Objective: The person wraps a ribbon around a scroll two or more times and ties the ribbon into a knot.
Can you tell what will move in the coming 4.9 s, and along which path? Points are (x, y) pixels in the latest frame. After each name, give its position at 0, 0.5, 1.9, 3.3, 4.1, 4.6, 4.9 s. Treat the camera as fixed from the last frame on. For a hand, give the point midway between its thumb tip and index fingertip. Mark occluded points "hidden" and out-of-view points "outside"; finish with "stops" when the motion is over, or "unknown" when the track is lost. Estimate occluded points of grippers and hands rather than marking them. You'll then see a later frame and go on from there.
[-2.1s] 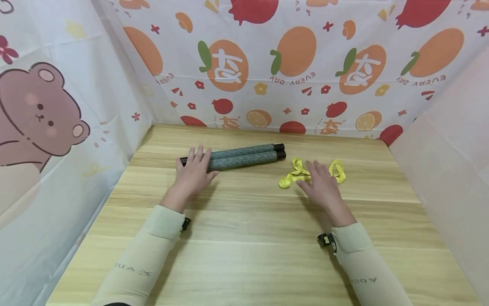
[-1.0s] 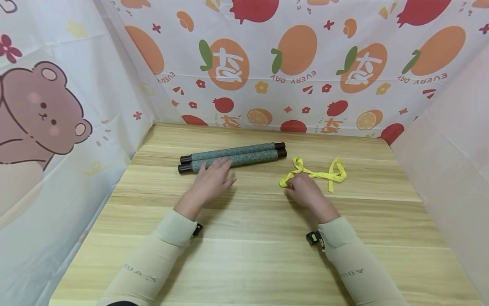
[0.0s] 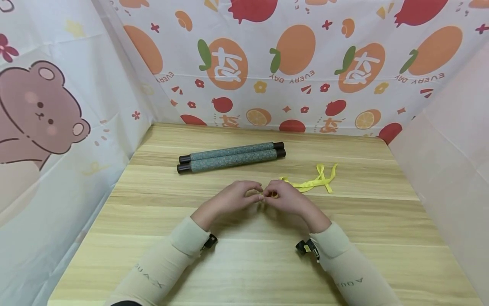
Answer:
yellow ribbon: (304, 185) (306, 185) (258, 192) (256, 186) stops
left hand: (252, 195) (250, 202) (196, 185) (148, 179) (148, 180) (139, 180) (142, 181)
right hand: (248, 201) (251, 204) (287, 203) (329, 197) (330, 194) stops

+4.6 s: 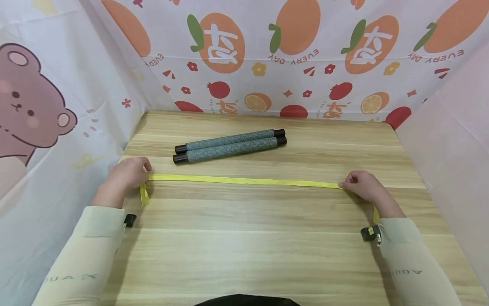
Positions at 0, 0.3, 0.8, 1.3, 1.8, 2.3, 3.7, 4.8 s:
left hand: (132, 174) (135, 174) (163, 174) (169, 177) (174, 171) (199, 148) (229, 143) (227, 150)
right hand: (332, 186) (331, 184) (318, 183) (314, 187) stops

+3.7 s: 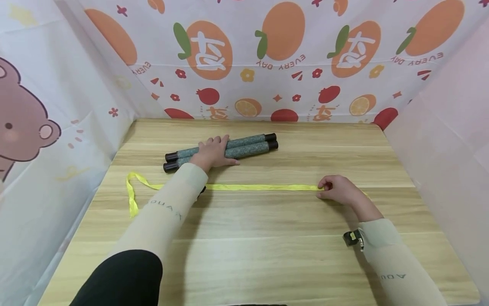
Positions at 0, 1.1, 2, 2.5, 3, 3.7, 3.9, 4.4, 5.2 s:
green scroll with dark end caps: (222, 152) (220, 155) (234, 175) (242, 185) (249, 186) (253, 195) (257, 192) (258, 191) (254, 194)
yellow ribbon: (252, 187) (252, 190) (267, 190) stops
left hand: (220, 149) (218, 156) (232, 180) (243, 189) (249, 193) (250, 198) (247, 187) (259, 160) (244, 145)
right hand: (305, 193) (306, 193) (285, 189) (241, 210) (237, 216) (234, 215) (237, 212) (237, 212) (232, 214)

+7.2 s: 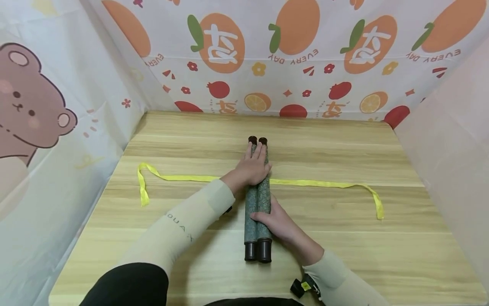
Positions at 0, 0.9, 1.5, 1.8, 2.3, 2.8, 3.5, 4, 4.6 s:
left hand: (256, 154) (258, 157) (259, 158) (260, 158) (261, 161) (255, 178) (225, 176) (219, 183) (220, 183)
right hand: (242, 200) (246, 203) (248, 204) (249, 204) (249, 203) (249, 203) (250, 199) (264, 184) (279, 184)

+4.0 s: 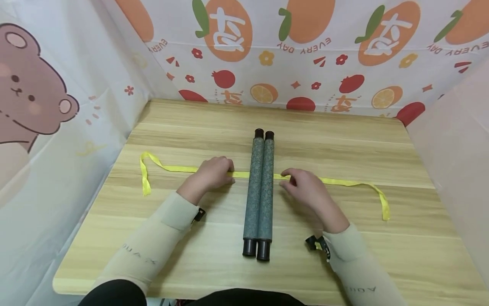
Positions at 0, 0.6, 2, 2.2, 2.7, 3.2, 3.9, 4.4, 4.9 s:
yellow ribbon: (276, 177) (276, 177) (276, 178) (276, 177) (276, 177) (276, 173) (261, 156) (268, 157) (266, 159)
left hand: (221, 177) (222, 177) (214, 177) (215, 174) (228, 166) (244, 159) (251, 159) (256, 159) (258, 166)
right hand: (268, 180) (282, 181) (281, 182) (288, 183) (281, 176) (275, 166) (268, 159) (257, 163) (253, 158)

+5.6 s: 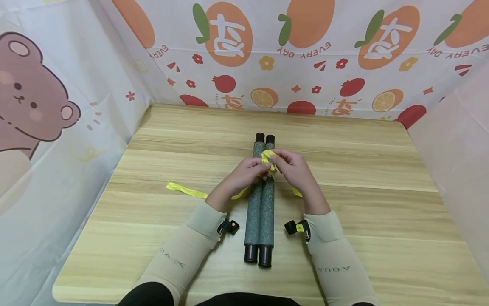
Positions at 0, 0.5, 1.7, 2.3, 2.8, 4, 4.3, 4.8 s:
left hand: (259, 168) (258, 165) (255, 160) (255, 161) (256, 164) (249, 155) (253, 160) (254, 159)
right hand: (257, 153) (259, 159) (256, 160) (253, 162) (256, 164) (258, 160) stops

